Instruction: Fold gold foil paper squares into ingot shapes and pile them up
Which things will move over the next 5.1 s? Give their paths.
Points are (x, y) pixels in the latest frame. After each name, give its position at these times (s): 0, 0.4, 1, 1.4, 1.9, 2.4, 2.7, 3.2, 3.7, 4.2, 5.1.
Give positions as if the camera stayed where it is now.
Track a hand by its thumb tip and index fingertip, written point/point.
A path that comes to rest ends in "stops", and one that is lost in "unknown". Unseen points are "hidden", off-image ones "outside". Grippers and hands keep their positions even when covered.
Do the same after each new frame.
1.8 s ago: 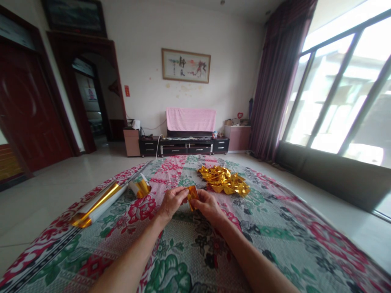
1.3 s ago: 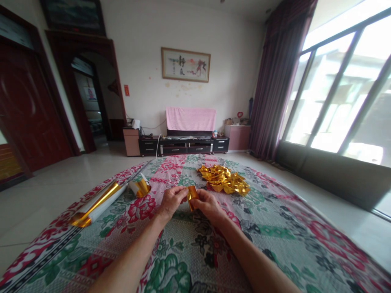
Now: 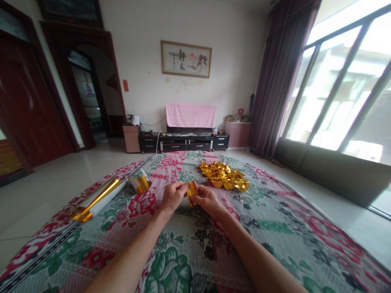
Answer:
left hand: (189, 184)/(190, 188) (190, 185)/(188, 176) (192, 190)/(194, 184) (192, 191)/(193, 184) (191, 192)/(193, 185) (191, 191)/(193, 185) (191, 190)/(190, 178) (188, 188)/(187, 178) (186, 186)/(187, 179) (191, 187)/(190, 189) (193, 193)/(191, 199)
right hand: (190, 197)/(190, 192) (192, 194)/(191, 190) (195, 194)/(192, 188) (194, 195)/(192, 190) (195, 195)/(191, 189) (192, 195)/(191, 189) (192, 197)/(191, 191) (191, 201)/(189, 194) (190, 203)/(187, 196) (192, 196)/(190, 191) (194, 189)/(193, 194)

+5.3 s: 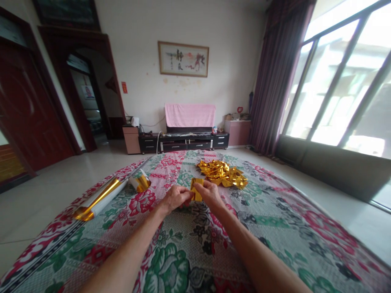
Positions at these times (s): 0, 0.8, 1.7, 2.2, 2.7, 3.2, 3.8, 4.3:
gold foil paper square with white back: (197, 190) (197, 190) (195, 191) (192, 194) (189, 188) stops
left hand: (193, 193)/(192, 199) (196, 194)/(192, 201) (192, 189)/(191, 194) (191, 188)/(189, 193) (187, 184)/(185, 188) (188, 185)/(187, 188) (189, 185)/(190, 185) (190, 184)/(192, 188)
right hand: (195, 184)/(195, 190) (196, 184)/(196, 188) (195, 184)/(196, 190) (192, 187)/(191, 193) (197, 184)/(197, 182) (193, 186)/(193, 181) (191, 189)/(189, 184) (190, 190)/(190, 187)

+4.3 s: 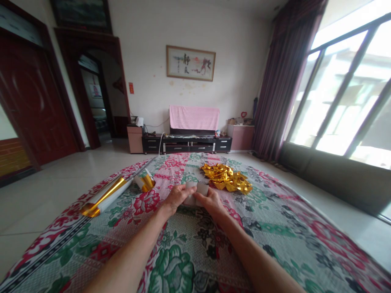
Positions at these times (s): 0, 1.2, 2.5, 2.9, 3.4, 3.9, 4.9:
gold foil paper square with white back: (196, 191) (196, 202) (197, 201) (197, 203) stops
left hand: (195, 187)/(196, 191) (192, 198)/(192, 183) (193, 198)/(196, 202) (191, 198)/(195, 202) (192, 201)/(196, 203) (191, 199)/(195, 200) (193, 205)/(194, 200)
right hand: (194, 192)/(195, 190) (203, 195)/(200, 186) (207, 195)/(200, 188) (203, 197)/(198, 194) stops

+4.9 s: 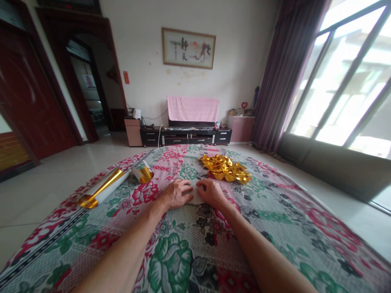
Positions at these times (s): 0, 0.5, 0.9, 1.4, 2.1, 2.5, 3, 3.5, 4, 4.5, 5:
gold foil paper square with white back: (196, 195) (197, 194) (196, 195) (197, 193) (194, 192) (192, 192) (190, 193) (191, 193) (192, 195) (188, 193) (188, 195)
left hand: (192, 196)/(193, 190) (192, 197)/(193, 190) (191, 196)/(193, 190) (192, 196)/(196, 192) (192, 195)/(194, 187) (191, 195)/(194, 185) (190, 193)/(195, 184) (190, 196)/(194, 184) (191, 197)/(192, 192) (188, 194)/(190, 186) (184, 188)/(184, 187)
right hand: (201, 190)/(196, 187) (203, 188)/(200, 180) (198, 185)/(198, 179) (203, 186)/(199, 178) (198, 192)/(194, 184) (198, 193)/(192, 195) (196, 193)/(192, 196) (197, 193)/(193, 194) (197, 192)/(193, 191) (194, 192)/(193, 195) (193, 193)/(193, 194)

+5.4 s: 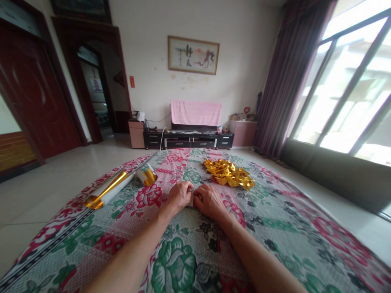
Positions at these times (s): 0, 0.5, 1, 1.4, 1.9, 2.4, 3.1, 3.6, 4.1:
left hand: (188, 192)/(192, 188) (189, 191)/(191, 190) (190, 190)/(191, 190) (190, 192)/(192, 193) (188, 190)/(190, 189) (189, 192)/(191, 193) (190, 192)/(193, 195) stops

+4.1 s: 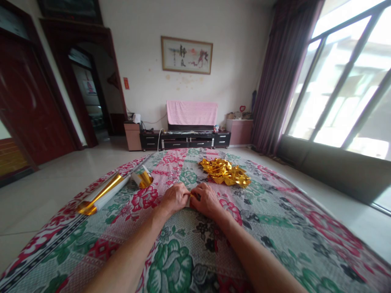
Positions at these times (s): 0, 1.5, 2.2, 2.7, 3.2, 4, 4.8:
left hand: (186, 194)/(190, 199) (186, 195)/(189, 200) (186, 196)/(189, 201) (186, 198)/(189, 200) (186, 199)/(189, 202) (179, 201)/(188, 199) (178, 201)/(189, 198)

